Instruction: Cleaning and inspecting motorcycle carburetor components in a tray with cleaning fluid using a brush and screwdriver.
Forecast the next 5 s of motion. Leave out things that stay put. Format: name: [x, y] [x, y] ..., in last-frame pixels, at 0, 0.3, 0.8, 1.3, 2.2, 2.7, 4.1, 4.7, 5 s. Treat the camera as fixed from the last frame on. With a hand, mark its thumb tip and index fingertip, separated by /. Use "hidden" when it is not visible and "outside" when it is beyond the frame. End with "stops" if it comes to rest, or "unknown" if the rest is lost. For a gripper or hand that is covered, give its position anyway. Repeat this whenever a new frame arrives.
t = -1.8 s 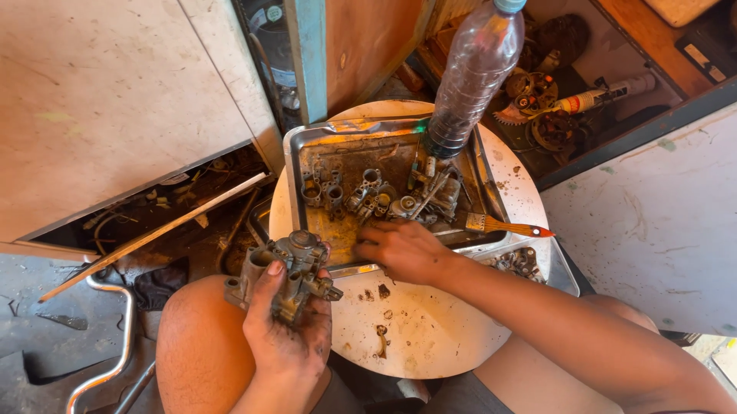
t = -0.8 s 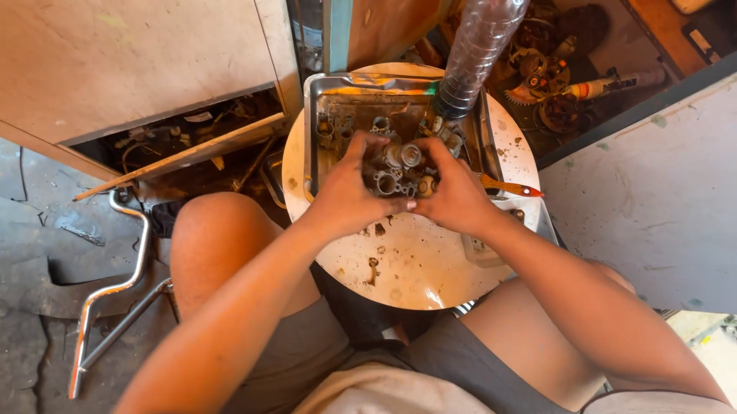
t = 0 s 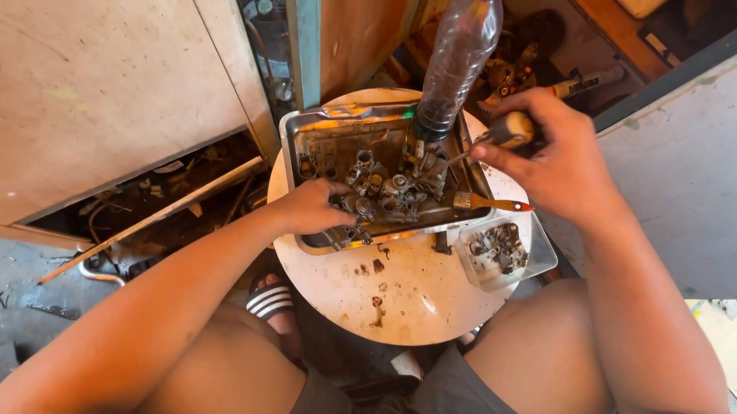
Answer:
grimy metal carburetor body: [351, 214] [341, 205] [338, 199] [338, 202] [335, 198] [331, 205] [329, 214] [323, 220] [325, 221]
wooden-handled screwdriver: [478, 146] [448, 154] [415, 164] [411, 164] [402, 168] [389, 193] [389, 197] [378, 204] [373, 202]
left hand: [357, 219]/[346, 187] [357, 211]/[343, 187] [347, 210]/[337, 184] [346, 207]/[331, 187] [345, 209]/[329, 188] [340, 216]/[327, 193] [335, 247]/[330, 194] [327, 244]/[326, 190] [330, 243]/[325, 194]
right hand: [474, 151]/[496, 121] [460, 155]/[484, 128] [435, 164]/[427, 154] [430, 165]/[422, 155] [420, 172]/[413, 158] [401, 192]/[400, 194] [403, 200]/[400, 200] [395, 205]/[400, 216] [387, 203]/[406, 206]

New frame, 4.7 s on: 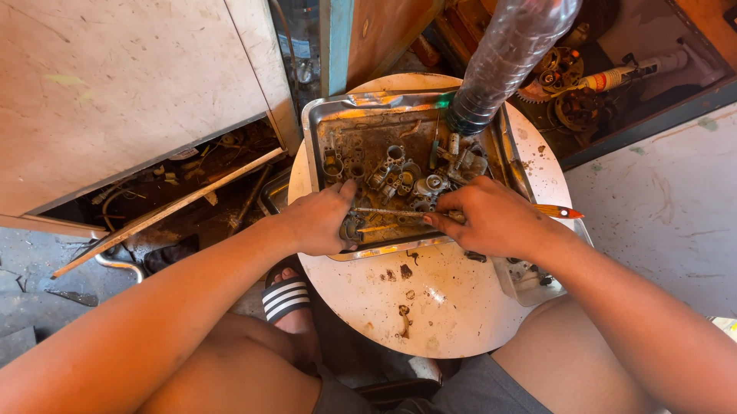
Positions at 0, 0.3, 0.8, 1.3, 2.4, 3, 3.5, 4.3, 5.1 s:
wooden-handled screwdriver: [415, 214] [408, 211] [408, 205] [422, 207] [420, 215] [421, 218] [432, 212] [431, 206] [433, 203]
left hand: [353, 251]/[352, 190] [356, 249]/[350, 194] [357, 255]/[350, 196] [350, 237]/[350, 183] [344, 235]/[359, 187] [341, 236]/[359, 187] [355, 237]/[356, 186] stops
right hand: [435, 217]/[438, 227] [426, 213]/[445, 216] [432, 205]/[445, 202] [446, 215]/[435, 211] [443, 218]/[450, 235] [442, 225]/[463, 229] [457, 211]/[442, 199] [454, 195]/[454, 203] [459, 194]/[450, 174]

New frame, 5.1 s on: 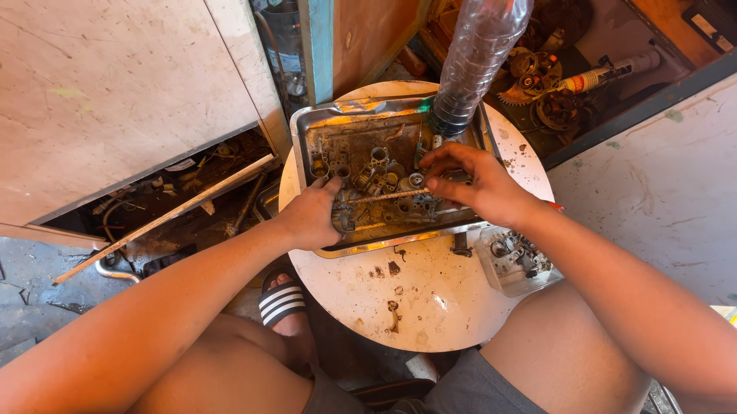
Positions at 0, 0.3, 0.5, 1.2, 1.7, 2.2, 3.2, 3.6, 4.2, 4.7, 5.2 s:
grimy metal carburetor body: [342, 213] [341, 211] [341, 212] [342, 212] [344, 210] [378, 203] [400, 186] [403, 195] [407, 192] stops
wooden-handled screwdriver: [409, 193] [410, 193] [409, 191] [415, 178] [420, 178] [433, 183] [446, 187] [454, 195] [455, 193] [455, 185] [460, 189]
left hand: [345, 235]/[340, 183] [345, 233]/[340, 181] [345, 234]/[340, 183] [345, 235]/[341, 183] [347, 235]/[341, 183] [372, 233]/[370, 169] [391, 222]/[386, 154] [388, 233]/[389, 163] [389, 228]/[392, 156] [400, 226]/[391, 158] [401, 228]/[394, 156]
right hand: [432, 184]/[423, 166] [432, 156]/[434, 183] [427, 185]/[432, 180] [442, 172]/[440, 157] [442, 171]/[445, 140] [395, 193]/[397, 197] [407, 190]/[411, 180] [416, 191]/[418, 196] [415, 194]/[416, 192] [411, 195]/[416, 185] [419, 189]/[421, 190]

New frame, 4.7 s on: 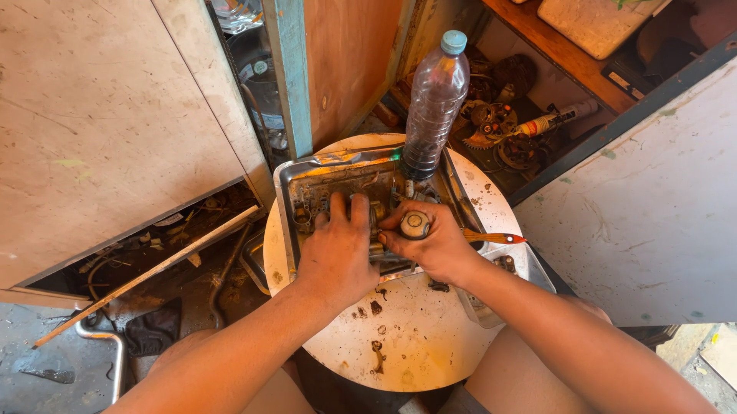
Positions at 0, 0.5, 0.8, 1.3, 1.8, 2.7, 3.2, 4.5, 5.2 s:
grimy metal carburetor body: [374, 231] [378, 232] [378, 231] [377, 229] [379, 227] [380, 228] [380, 228] [320, 254] [319, 254]
wooden-handled screwdriver: [416, 227] [421, 230] [419, 227] [422, 228] [420, 226] [423, 225] [422, 226] [386, 216] [379, 216]
left hand: [371, 267]/[360, 206] [372, 268]/[362, 204] [373, 266]/[360, 202] [375, 262]/[362, 198] [368, 259]/[364, 197] [363, 257]/[363, 196] [369, 261]/[364, 196] [328, 276]/[324, 232] [328, 275]/[324, 230]
right hand: [379, 238]/[382, 229] [385, 232]/[387, 232] [383, 229]/[388, 232] [383, 231]/[387, 226] [385, 225]/[389, 227] [387, 229]/[391, 218] [386, 227]/[388, 223] [407, 212]/[410, 191] [399, 219]/[399, 195]

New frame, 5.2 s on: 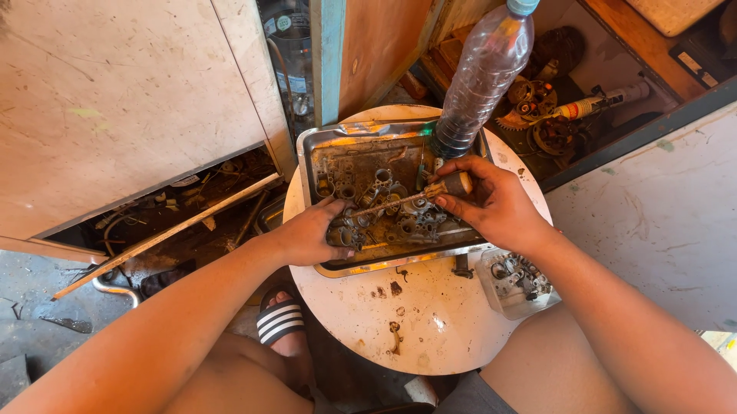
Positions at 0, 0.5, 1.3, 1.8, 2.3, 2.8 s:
right hand: [439, 201]/[442, 174] [440, 207]/[437, 180] [431, 198]/[444, 156] [433, 189]/[457, 181] stops

